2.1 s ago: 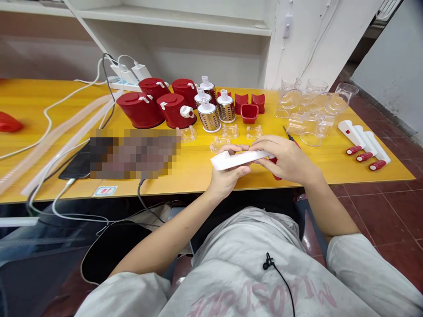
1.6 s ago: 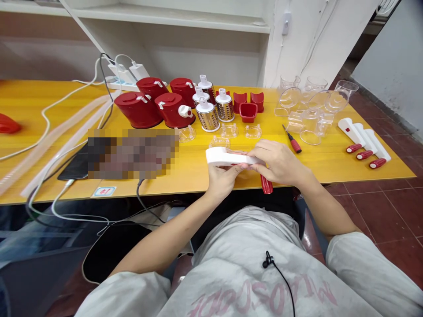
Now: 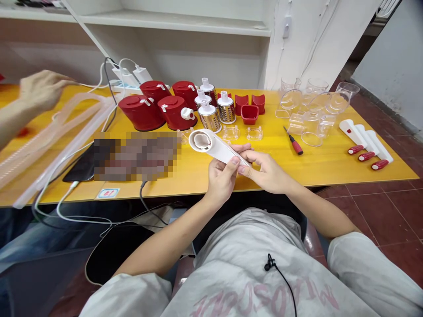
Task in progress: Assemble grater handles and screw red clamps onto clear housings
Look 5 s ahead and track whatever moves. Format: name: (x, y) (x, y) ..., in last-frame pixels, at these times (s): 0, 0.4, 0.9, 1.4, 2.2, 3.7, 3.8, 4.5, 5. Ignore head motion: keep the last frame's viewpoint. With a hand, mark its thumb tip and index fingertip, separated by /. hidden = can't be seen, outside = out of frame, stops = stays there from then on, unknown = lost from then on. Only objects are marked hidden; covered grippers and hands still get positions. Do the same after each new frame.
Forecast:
white crank handle with red grip: (221, 151) (224, 151) (227, 152) (230, 155) (234, 158) (235, 160) (232, 160) outside (353, 124)
left hand: (240, 157)/(243, 149) (229, 150)/(235, 143) (236, 152)/(237, 146) (240, 156)/(240, 154) (246, 159)/(239, 150) (241, 160)/(246, 154) (238, 156)/(243, 153) (256, 163)/(254, 155) (262, 172)/(262, 162)
right hand: (233, 168)/(241, 170) (231, 167)/(240, 168) (232, 165)/(240, 171) (231, 171)/(243, 178) (232, 171)/(240, 173) (233, 171)/(239, 172) (231, 176)/(234, 166) outside (352, 121)/(361, 126)

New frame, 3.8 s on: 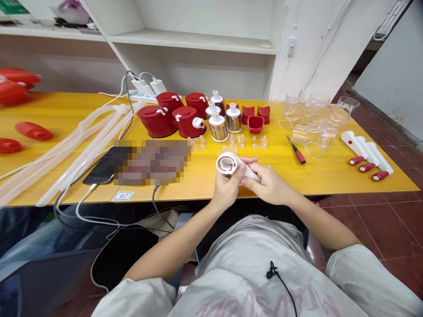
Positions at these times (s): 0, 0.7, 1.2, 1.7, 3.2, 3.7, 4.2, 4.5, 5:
white crank handle with red grip: (238, 167) outside (354, 135) (338, 137) (342, 138) (345, 142) stops
left hand: (246, 165)/(249, 162) (261, 172)/(260, 163) (267, 180)/(267, 170) (268, 181)/(268, 172) (268, 184)/(270, 177) (268, 187)/(271, 182) (268, 189)/(272, 189) (269, 190)/(272, 191) (270, 192)/(274, 193)
right hand: (238, 183)/(240, 173) outside (352, 133)/(362, 137) (335, 136)/(346, 136) (345, 135)/(353, 135) (404, 86)/(403, 75) (268, 128)/(270, 122) (262, 140)/(263, 132) (264, 140)/(266, 136)

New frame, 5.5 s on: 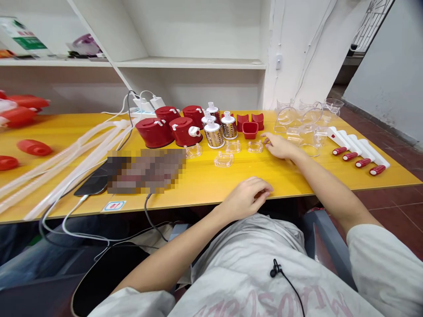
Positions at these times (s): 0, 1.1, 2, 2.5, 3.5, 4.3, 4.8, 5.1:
clear plastic grater housing: (306, 139) (306, 139) (307, 134) (307, 131) (263, 164) stops
small clear plastic clamp: (223, 159) (223, 159) (223, 159) (223, 159) (223, 159) (223, 159) (226, 163) (196, 113)
left hand: (269, 192)/(272, 195) (269, 192)/(272, 195) (268, 193)/(272, 196) (269, 193)/(271, 196) (264, 178)/(249, 154) (217, 160)/(211, 134) (217, 164)/(220, 165) (180, 120)/(169, 103)
right hand: (260, 144)/(262, 140) (324, 133)/(341, 110) (313, 139)/(319, 131) (315, 133)/(323, 121) (265, 174)/(257, 128) (294, 134)/(287, 133) (292, 137)/(290, 134) (304, 133)/(296, 126)

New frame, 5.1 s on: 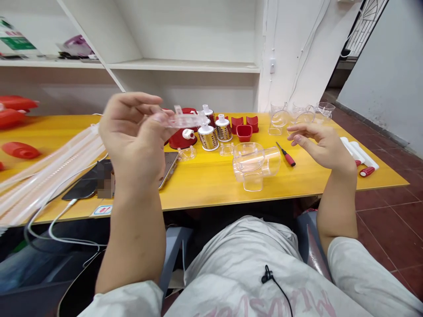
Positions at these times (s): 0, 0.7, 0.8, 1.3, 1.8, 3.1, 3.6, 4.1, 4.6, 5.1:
clear plastic grater housing: (256, 164) (256, 164) (256, 164) (256, 164) (256, 164) (256, 164) (256, 164) (256, 163) (256, 163) (247, 165)
small clear plastic clamp: (186, 119) (185, 140) (201, 146) (210, 166) (208, 167) (239, 138) (246, 150) (247, 153) (247, 155) (238, 158)
left hand: (171, 126)/(159, 109) (178, 116)/(183, 136) (202, 125)/(197, 142) (220, 152)/(210, 158) (214, 162)/(212, 158) (248, 157)/(240, 135) (256, 160)/(251, 144) (260, 162)/(252, 144) (256, 178)/(254, 147) (242, 175)/(243, 154)
right hand: (294, 137)/(288, 130) (318, 116)/(311, 113) (315, 115)/(306, 116) (287, 151)/(290, 149) (283, 155)/(288, 154) stops

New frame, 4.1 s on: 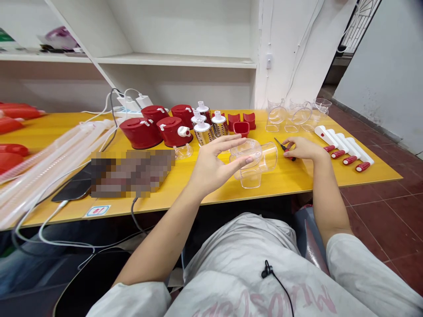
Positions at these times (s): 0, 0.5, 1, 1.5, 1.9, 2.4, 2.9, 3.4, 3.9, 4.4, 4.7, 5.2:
clear plastic grater housing: (254, 160) (253, 160) (244, 162) (216, 158) (216, 158) (219, 157) (225, 155) (225, 155) (225, 155) (225, 155) stops
small clear plastic clamp: (245, 150) (244, 151) (235, 155) (206, 148) (206, 148) (208, 147) (216, 144) (217, 145) (216, 146) (216, 146) (219, 146) (220, 145)
red square food pusher cup: (241, 129) (241, 129) (241, 129) (241, 129) (240, 130) (261, 133) (270, 136) stops
red and black screwdriver: (286, 149) (285, 149) (285, 150) (287, 151) (287, 151) (287, 151) (287, 151) (287, 151) (292, 148) (302, 125) (290, 131) (286, 132)
left hand: (257, 159)/(249, 141) (253, 175)/(251, 143) (239, 172)/(240, 150) (210, 167)/(209, 147) (209, 168)/(210, 146) (213, 166)/(214, 145) (221, 164)/(219, 145) (221, 164)/(218, 145) (222, 167)/(219, 127) (224, 167)/(223, 135) stops
right hand: (281, 150)/(283, 148) (281, 150)/(284, 149) (281, 151)/(285, 149) (276, 140)/(280, 133) (240, 125)/(250, 129) (262, 127)/(268, 129) (272, 131)/(279, 132) (273, 136)/(280, 135) (285, 143)/(291, 146) (297, 125)/(298, 124) (281, 129)/(287, 130) (278, 134)/(284, 133)

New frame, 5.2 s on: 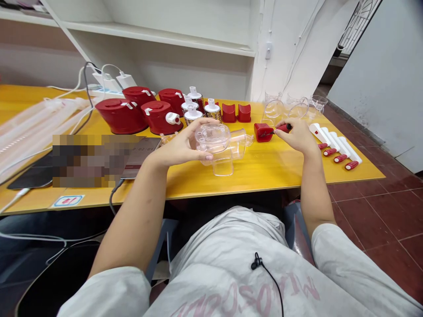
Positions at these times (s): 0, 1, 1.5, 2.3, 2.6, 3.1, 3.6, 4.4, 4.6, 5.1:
clear plastic grater housing: (221, 146) (221, 146) (228, 147) (234, 151) stops
small clear plastic clamp: (213, 136) (213, 135) (219, 136) (227, 143) stops
red and black screwdriver: (282, 128) (283, 127) (295, 121) (296, 127) (291, 127) (288, 129) stops
left hand: (218, 159)/(219, 125) (218, 159)/(219, 125) (225, 161)/(224, 124) (238, 160)/(236, 134) (237, 159)/(237, 137) (235, 158)/(238, 141) (237, 156)/(238, 144) stops
right hand: (274, 129)/(279, 129) (276, 126)/(281, 126) (291, 118)/(295, 119) (299, 122)/(299, 122) (294, 121)/(295, 123) (289, 122)/(292, 123) (290, 122)/(292, 123) (289, 124)/(292, 123) (290, 123)/(292, 123) (286, 131)/(290, 122)

